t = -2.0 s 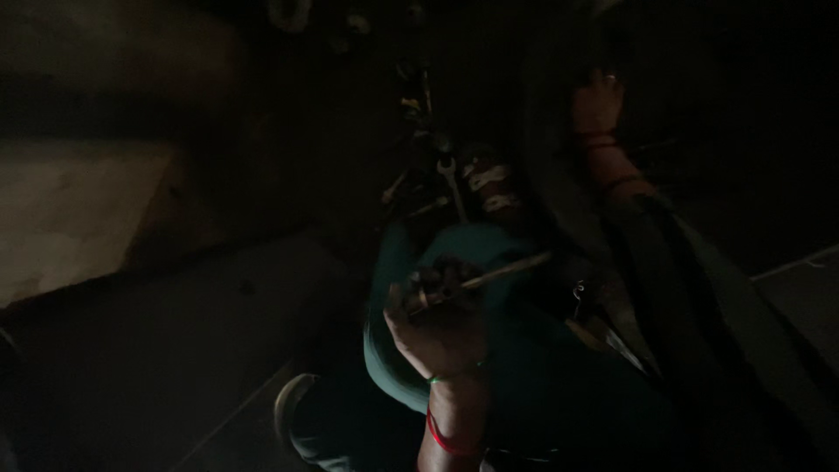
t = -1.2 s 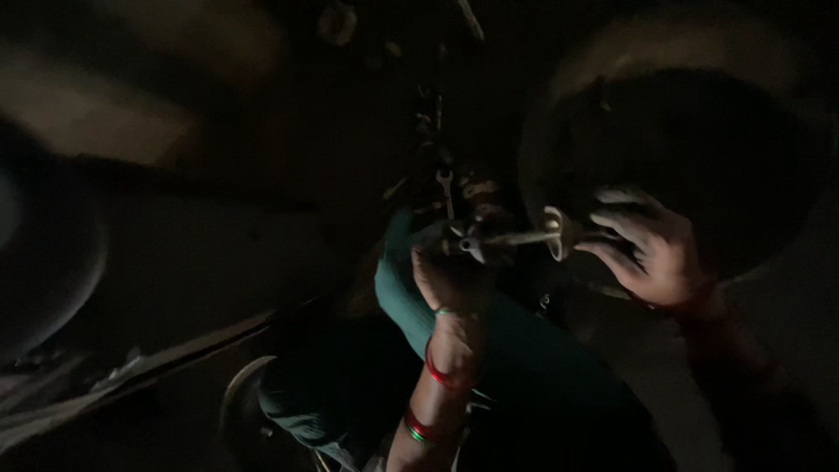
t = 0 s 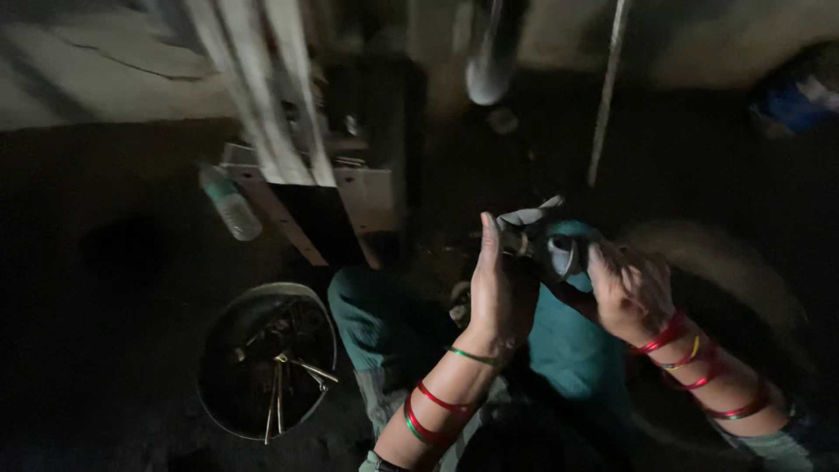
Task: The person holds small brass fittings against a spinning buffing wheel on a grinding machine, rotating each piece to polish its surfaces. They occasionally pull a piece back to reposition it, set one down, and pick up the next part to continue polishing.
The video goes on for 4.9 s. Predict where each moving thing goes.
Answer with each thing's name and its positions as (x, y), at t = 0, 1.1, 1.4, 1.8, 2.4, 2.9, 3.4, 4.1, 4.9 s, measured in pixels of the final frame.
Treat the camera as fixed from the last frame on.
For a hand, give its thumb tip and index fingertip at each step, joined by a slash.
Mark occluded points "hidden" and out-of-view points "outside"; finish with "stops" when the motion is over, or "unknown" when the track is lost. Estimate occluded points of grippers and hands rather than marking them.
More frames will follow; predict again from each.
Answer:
metal spindle holder with rod: (519, 244) (481, 147) (473, 159) (482, 154) (483, 155) (486, 143) (486, 141) (475, 160) (489, 146)
bell-shaped brass fitting: (564, 254) (515, 143) (506, 151) (515, 151) (518, 151) (523, 146) (524, 148) (512, 159) (525, 147)
left hand: (486, 215)/(542, 206) (476, 156)/(462, 132) (466, 163)/(458, 147) (472, 170)/(464, 147) (474, 165)/(467, 139) (477, 159)/(464, 131) (473, 151)/(469, 125) (462, 167)/(456, 145) (475, 162)/(466, 143)
right hand: (581, 264)/(586, 257) (505, 160)/(540, 142) (498, 171)/(532, 134) (499, 174)/(526, 127) (505, 173)/(531, 127) (505, 164)/(541, 139) (505, 165)/(545, 145) (497, 188)/(534, 145) (512, 171)/(544, 125)

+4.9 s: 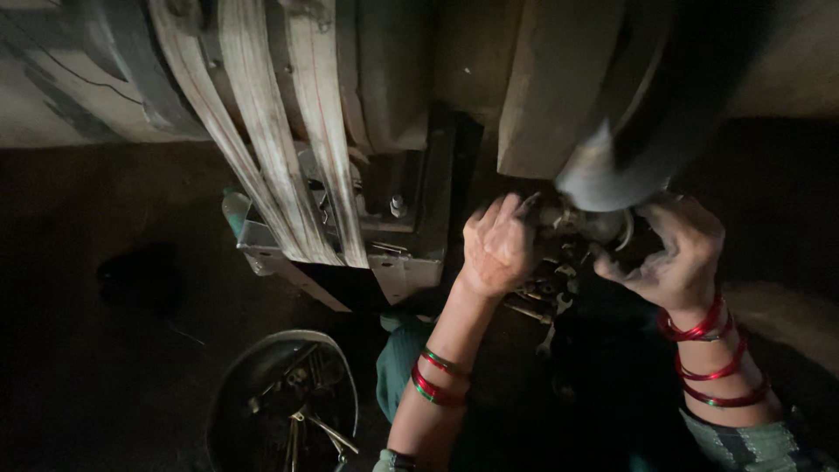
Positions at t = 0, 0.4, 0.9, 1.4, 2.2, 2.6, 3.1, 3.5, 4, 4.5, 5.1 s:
metal spindle holder with rod: (556, 216) (554, 227) (551, 209) (547, 207) (554, 206) (557, 218) (568, 223) (549, 213) (529, 218) (546, 220) (564, 221)
bell-shaped brass fitting: (608, 227) (612, 240) (606, 227) (599, 227) (605, 222) (613, 233) (626, 237) (602, 230) (579, 233) (594, 233) (614, 240)
left hand: (535, 232)/(527, 213) (545, 233)/(531, 206) (551, 222)/(527, 189) (549, 222)/(522, 191) (549, 214)/(533, 196) (539, 224)/(531, 200) (552, 221)/(538, 199) (537, 221)/(524, 196) (517, 224)/(500, 202) (528, 224)/(519, 199) (544, 221)/(538, 199)
right hand: (592, 261)/(639, 203) (596, 261)/(633, 220) (593, 247)/(628, 234) (583, 252)/(629, 231) (594, 243)/(603, 225) (593, 256)/(616, 238) (604, 262)/(657, 252) (582, 252)/(600, 235) (561, 257)/(589, 243) (565, 265)/(597, 243) (585, 263)/(618, 231)

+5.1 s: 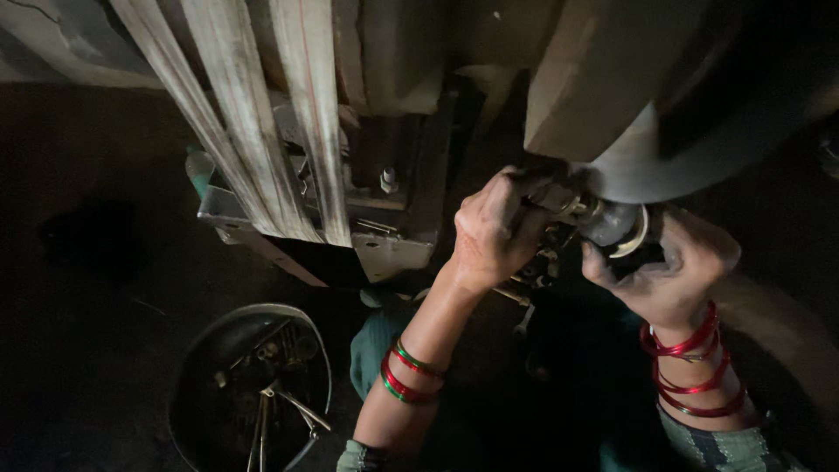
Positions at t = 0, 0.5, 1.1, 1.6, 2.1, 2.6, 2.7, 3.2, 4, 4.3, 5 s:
metal spindle holder with rod: (566, 203) (545, 187) (552, 205) (537, 202) (524, 205) (533, 193) (533, 196) (549, 232) (546, 180) (562, 204) (556, 189)
bell-shaped brass fitting: (617, 227) (596, 214) (606, 225) (589, 220) (577, 221) (589, 213) (588, 218) (607, 247) (596, 210) (618, 232) (612, 218)
left hand: (544, 202)/(540, 177) (528, 195)/(509, 174) (531, 204)/(523, 180) (517, 205)/(507, 182) (506, 208)/(491, 185) (520, 199)/(496, 170) (522, 202)/(501, 173) (537, 220)/(523, 199) (555, 193)/(531, 168) (545, 210)/(538, 183) (564, 204)/(537, 175)
right hand: (584, 249)/(621, 217) (573, 239)/(607, 217) (579, 249)/(624, 201) (566, 245)/(603, 208) (558, 245)/(592, 207) (566, 238)/(607, 207) (563, 241)/(607, 201) (571, 257)/(630, 233) (571, 231)/(613, 197) (584, 245)/(642, 218) (588, 244)/(635, 219)

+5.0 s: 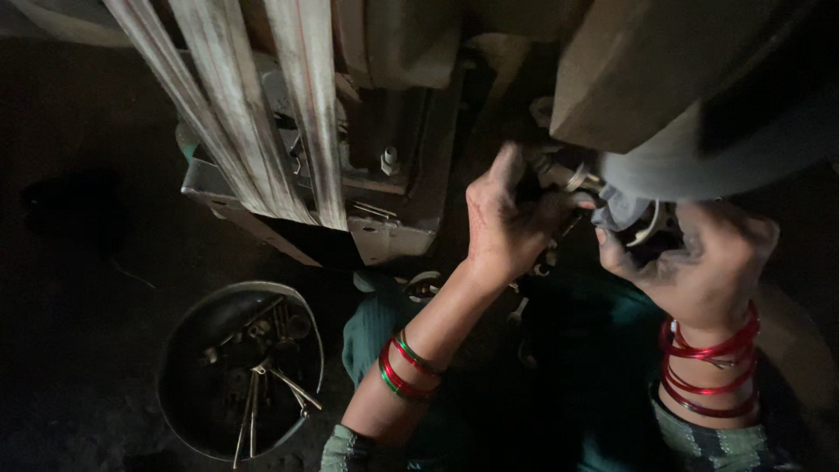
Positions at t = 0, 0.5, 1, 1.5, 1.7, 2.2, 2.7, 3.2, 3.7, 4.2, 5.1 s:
metal spindle holder with rod: (569, 177) (569, 160) (573, 192) (567, 179) (571, 169) (586, 201) (567, 168) (586, 195) (562, 182) (544, 185) (553, 181)
bell-shaped brass fitting: (627, 211) (623, 199) (628, 218) (620, 211) (625, 207) (658, 224) (627, 201) (652, 220) (622, 209) (607, 207) (613, 206)
left hand: (576, 194)/(550, 161) (582, 191)/(549, 146) (567, 203)/(544, 157) (559, 196)/(539, 157) (568, 190)/(544, 157) (578, 209)/(549, 169) (586, 193)/(547, 158) (579, 206)/(548, 166) (569, 203)/(532, 161) (543, 200)/(511, 164) (554, 202)/(521, 156)
right hand: (599, 238)/(649, 213) (616, 231)/(662, 173) (596, 240)/(650, 213) (592, 238)/(631, 219) (600, 237)/(634, 221) (638, 256)/(669, 227) (626, 219)/(649, 204) (624, 254)/(707, 208) (608, 245)/(647, 214) (596, 237)/(622, 224) (601, 243)/(655, 201)

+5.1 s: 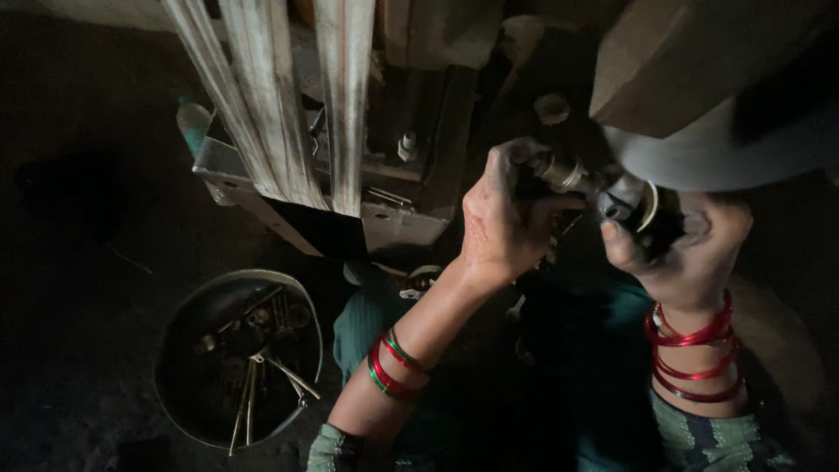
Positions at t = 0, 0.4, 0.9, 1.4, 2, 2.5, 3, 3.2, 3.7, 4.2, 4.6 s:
metal spindle holder with rod: (566, 174) (574, 173) (584, 158) (590, 201) (561, 172) (557, 179) (556, 173) (556, 169) (556, 183) (543, 174) (572, 191)
bell-shaped brass fitting: (627, 201) (634, 204) (641, 196) (652, 227) (618, 206) (613, 207) (609, 200) (609, 198) (613, 209) (598, 200) (624, 221)
left hand: (566, 196)/(536, 148) (575, 199)/(549, 142) (594, 185)/(568, 137) (572, 207)/(552, 168) (571, 191)/(540, 145) (568, 200)/(537, 157) (564, 189)/(536, 151) (562, 186)/(540, 146) (554, 196)/(534, 158) (542, 188)/(519, 153) (560, 194)/(551, 162)
right hand: (613, 238)/(668, 197) (608, 239)/(691, 195) (622, 229)/(691, 187) (609, 259)/(685, 209) (594, 233)/(633, 186) (588, 228)/(627, 201) (586, 221)/(623, 199) (585, 219)/(625, 201) (587, 233)/(623, 198) (573, 223)/(612, 186) (588, 236)/(649, 211)

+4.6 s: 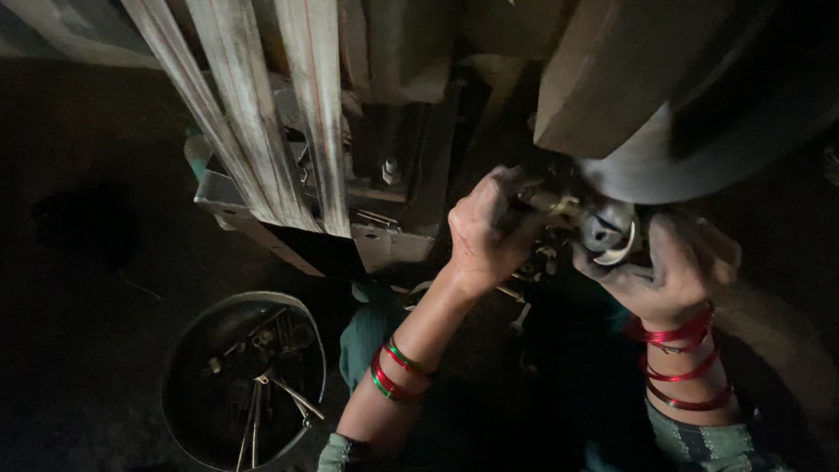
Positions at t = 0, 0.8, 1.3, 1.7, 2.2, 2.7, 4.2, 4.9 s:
metal spindle holder with rod: (556, 205) (564, 189) (558, 171) (573, 197) (562, 176) (555, 173) (532, 181) (532, 183)
bell-shaped brass fitting: (608, 232) (623, 224) (611, 206) (631, 227) (616, 211) (607, 206) (585, 211) (582, 206)
left hand: (545, 207)/(534, 177) (555, 198)/(536, 167) (560, 185)/(532, 150) (563, 200)/(542, 167) (558, 189)/(527, 172) (559, 186)/(527, 154) (530, 196)/(502, 165) (542, 197)/(509, 163)
right hand: (575, 248)/(634, 221) (590, 235)/(653, 204) (585, 225)/(643, 215) (593, 248)/(662, 218) (584, 232)/(642, 201) (578, 226)/(636, 210) (555, 236)/(595, 199) (558, 236)/(596, 186)

